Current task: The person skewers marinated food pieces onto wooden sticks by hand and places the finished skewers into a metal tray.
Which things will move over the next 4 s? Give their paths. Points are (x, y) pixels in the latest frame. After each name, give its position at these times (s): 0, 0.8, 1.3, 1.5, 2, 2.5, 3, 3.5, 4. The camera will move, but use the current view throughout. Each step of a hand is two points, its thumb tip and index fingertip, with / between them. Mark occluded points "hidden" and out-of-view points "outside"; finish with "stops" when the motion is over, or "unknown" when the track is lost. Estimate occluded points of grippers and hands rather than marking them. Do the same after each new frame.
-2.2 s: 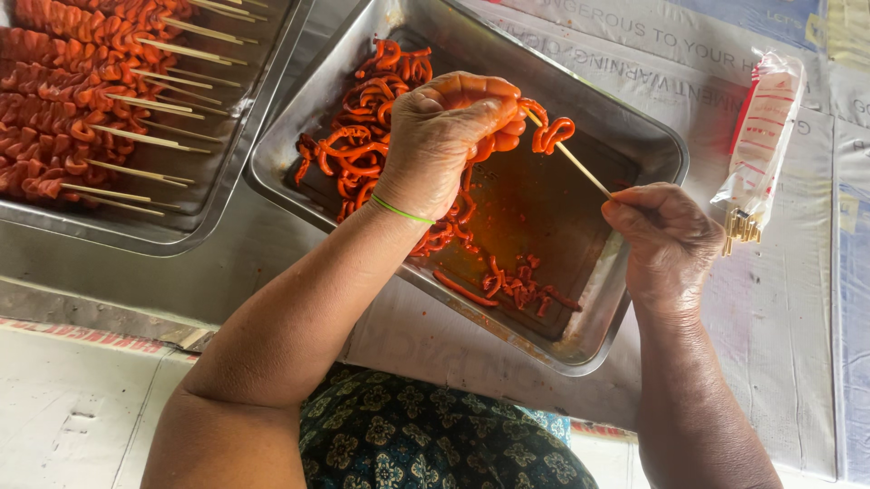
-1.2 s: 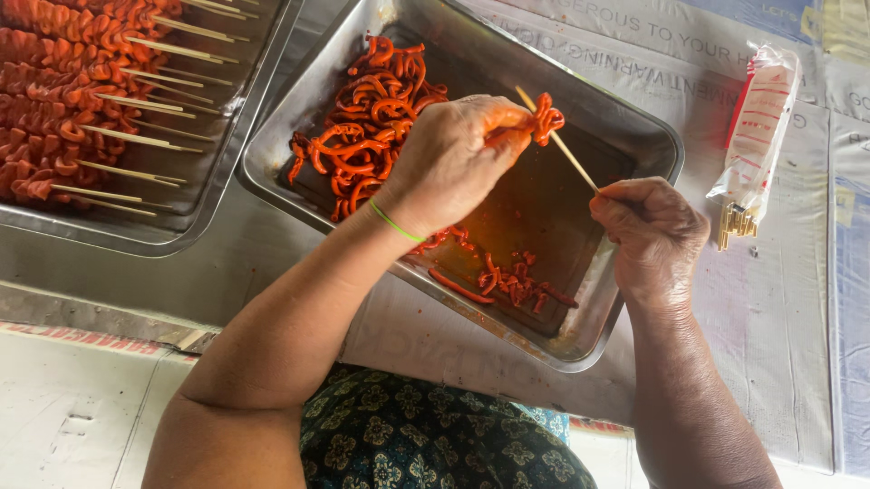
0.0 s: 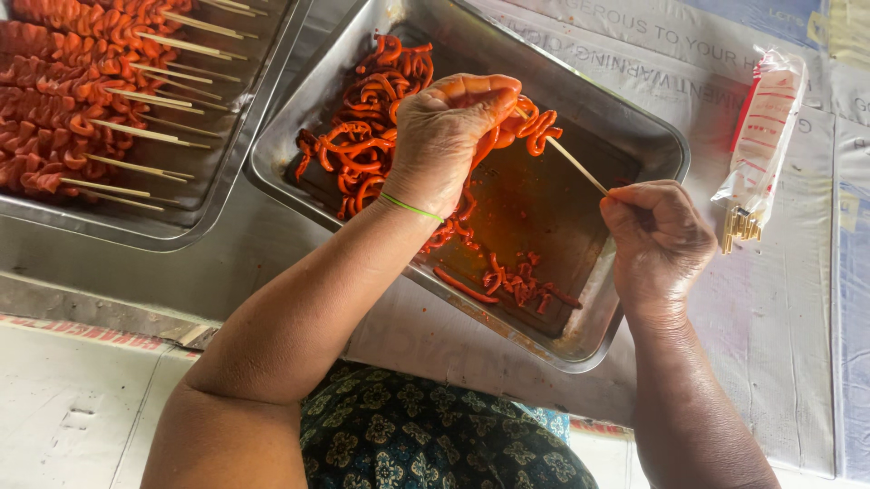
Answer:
wooden skewer: (567, 155) (559, 144) (605, 135) (580, 146) (576, 151) (566, 151) (573, 139) (574, 150) (571, 150)
long red marinated intestine strand: (533, 125) (537, 121) (580, 102) (552, 117) (545, 121) (540, 118) (552, 110) (540, 123) (536, 121)
left hand: (505, 93)/(510, 87) (535, 105)/(539, 108) (517, 104)/(528, 103) (510, 90)/(518, 90) (506, 86)/(511, 81) (514, 103)/(513, 92) (525, 116)/(527, 119) (502, 86)/(510, 83) (516, 95)/(520, 90)
right hand: (608, 200)/(618, 200) (595, 201)/(607, 197) (635, 191)/(637, 189) (629, 200)/(636, 193) (623, 198)/(633, 196) (608, 200)/(617, 196) (610, 199)/(621, 194) (620, 200)/(637, 197) (611, 197)/(631, 198)

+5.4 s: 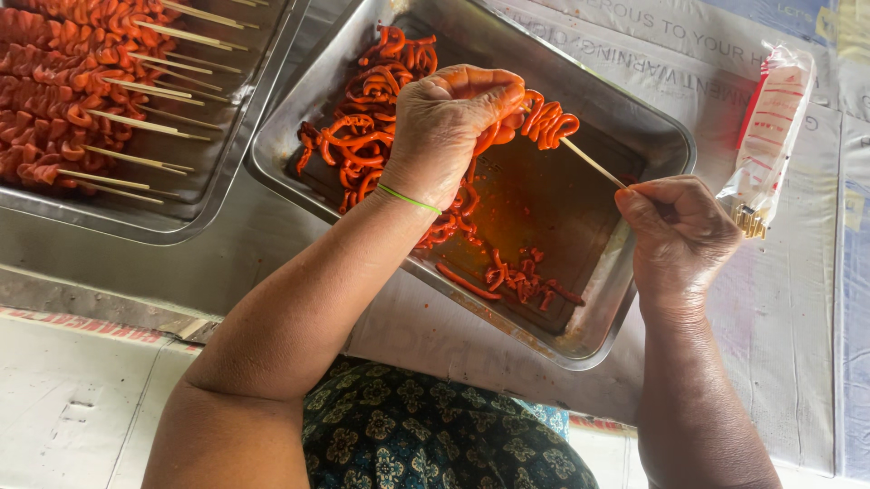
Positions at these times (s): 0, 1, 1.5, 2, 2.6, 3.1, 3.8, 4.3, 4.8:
wooden skewer: (576, 151) (595, 141) (578, 145) (571, 144) (561, 144) (554, 141) (695, 93) (747, 77) (638, 99)
long red marinated intestine strand: (544, 121) (563, 108) (545, 118) (541, 118) (537, 112) (564, 162) (678, 114) (661, 115) (641, 117)
left hand: (514, 87)/(514, 86) (518, 101)/(522, 93) (514, 90)/(520, 80) (523, 93)/(528, 90) (521, 79)/(537, 81) (567, 146)/(576, 143) (490, 99)/(483, 95) unknown
right hand: (624, 194)/(637, 196) (631, 192)/(639, 184) (625, 194)/(635, 189) (615, 195)/(626, 190) (603, 196)/(597, 193) (599, 199)/(597, 194) (696, 184)/(689, 193) (732, 162)/(713, 176) (663, 171)/(655, 177)

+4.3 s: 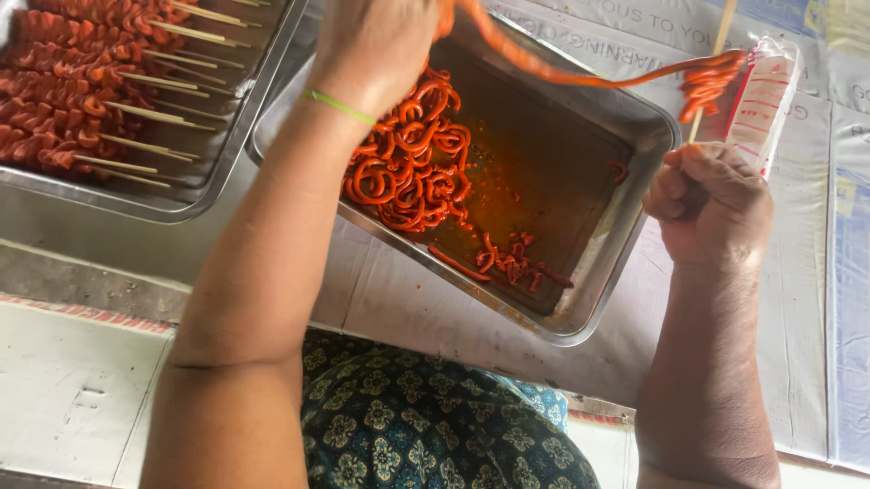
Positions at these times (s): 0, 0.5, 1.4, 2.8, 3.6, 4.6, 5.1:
wooden skewer: (710, 75) (613, 99) (563, 136) (565, 145) (572, 135) (556, 135) (560, 142)
long red marinated intestine strand: (629, 109) (608, 109) (568, 137) (567, 137) (567, 129) (551, 128) (550, 133)
right hand: (702, 153)/(686, 167) (639, 164)/(633, 171) (605, 184)/(607, 177) (612, 184)/(619, 180) (614, 184)/(625, 179) (599, 180)/(596, 176) (604, 185)/(610, 175)

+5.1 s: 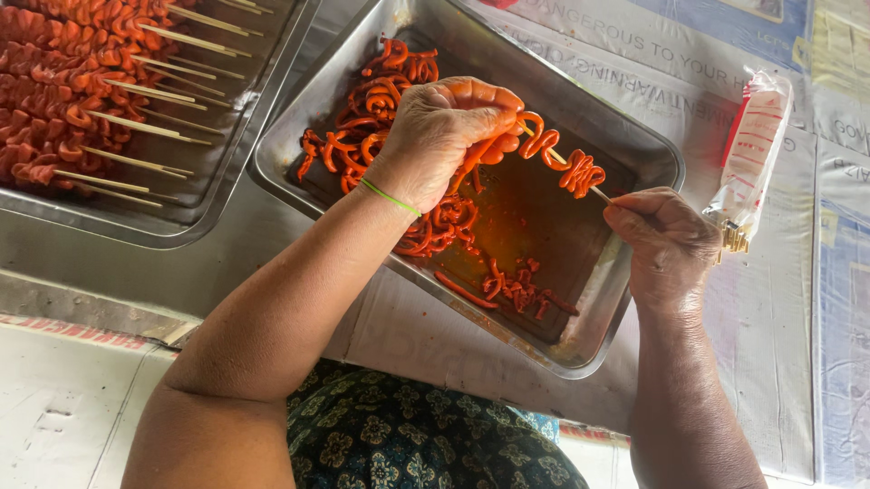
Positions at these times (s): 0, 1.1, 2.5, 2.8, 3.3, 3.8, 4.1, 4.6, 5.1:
left hand: (508, 109)/(513, 107) (529, 141)/(536, 140) (528, 141)/(532, 143) (513, 115)/(514, 118) (507, 109)/(512, 105) (517, 113)/(526, 110) (526, 127)/(532, 125) (512, 121)/(511, 123) (503, 99)/(509, 98)
right hand: (612, 213)/(620, 204) (616, 206)/(615, 204) (623, 204)/(634, 203) (631, 206)/(646, 204) (628, 208)/(650, 207) (615, 209)/(637, 210) (605, 208)/(612, 206) (629, 205)/(633, 204) (628, 204)/(637, 205)

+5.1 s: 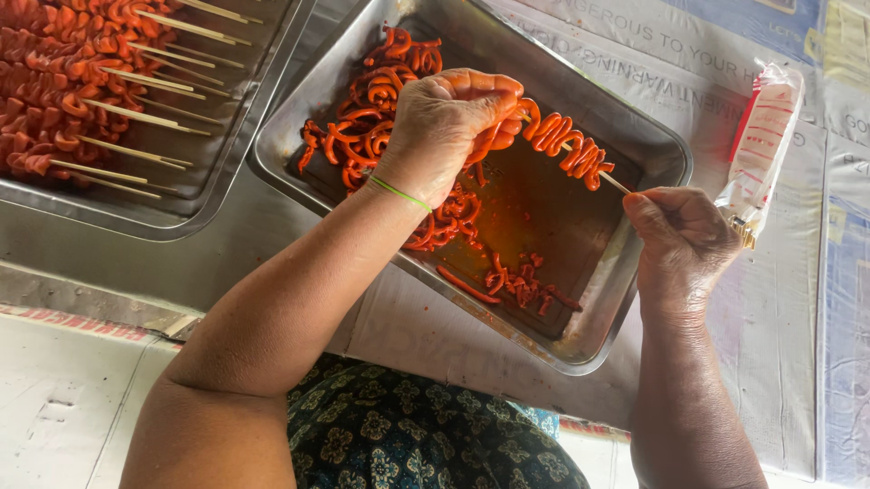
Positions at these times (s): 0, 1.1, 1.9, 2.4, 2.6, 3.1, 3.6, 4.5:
wooden skewer: (578, 158) (564, 146) (562, 142) (579, 149) (580, 153) (575, 155) (564, 147) (555, 145)
long red marinated intestine strand: (565, 145) (556, 137) (557, 132) (564, 139) (561, 141) (555, 142) (548, 129) (553, 146)
left hand: (508, 89)/(514, 88) (533, 105)/(539, 106) (541, 110)/(547, 120) (504, 93)/(512, 95) (503, 92)/(511, 90) (506, 92)/(518, 86) (507, 82)/(519, 74) (542, 125)/(544, 112)
right hand: (633, 198)/(642, 200) (607, 200)/(616, 203) (608, 199)/(617, 201) (634, 200)/(649, 199) (635, 200)/(649, 203) (629, 201)/(643, 210) (606, 197)/(608, 198) (594, 207)/(595, 209)

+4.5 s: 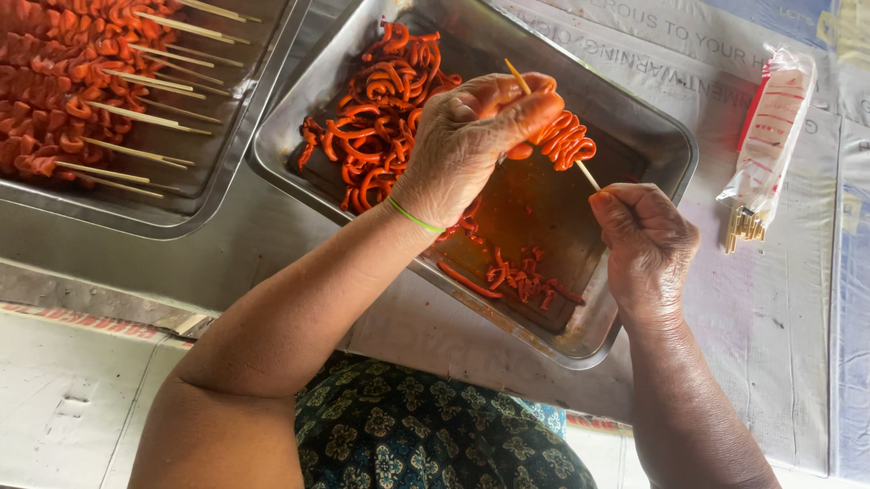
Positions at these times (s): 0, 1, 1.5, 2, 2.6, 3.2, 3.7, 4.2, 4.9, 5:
wooden skewer: (559, 133) (553, 138) (548, 146) (551, 144) (585, 130) (578, 138) (567, 146) (584, 142) (596, 159) (596, 156)
long red marinated intestine strand: (556, 133) (562, 148) (561, 157) (567, 160) (600, 145) (596, 154) (588, 162) (602, 160) (612, 166) (613, 165)
left hand: (544, 111)/(546, 98) (550, 133)/(551, 129) (553, 145)/(549, 131) (556, 149)/(552, 138) (541, 113)/(544, 120) (546, 137)/(553, 123) (561, 155)/(562, 130) (542, 147)/(537, 156) (515, 101)/(527, 101) (517, 99)/(527, 98)
right hand: (599, 196)/(600, 198) (595, 202)/(593, 202) (594, 205)/(591, 207) (601, 205)/(598, 205) (634, 192)/(640, 191) (627, 198)/(635, 196) (620, 201)/(625, 196) (637, 195)/(634, 196) (660, 198)/(669, 200) (662, 201)/(670, 201)

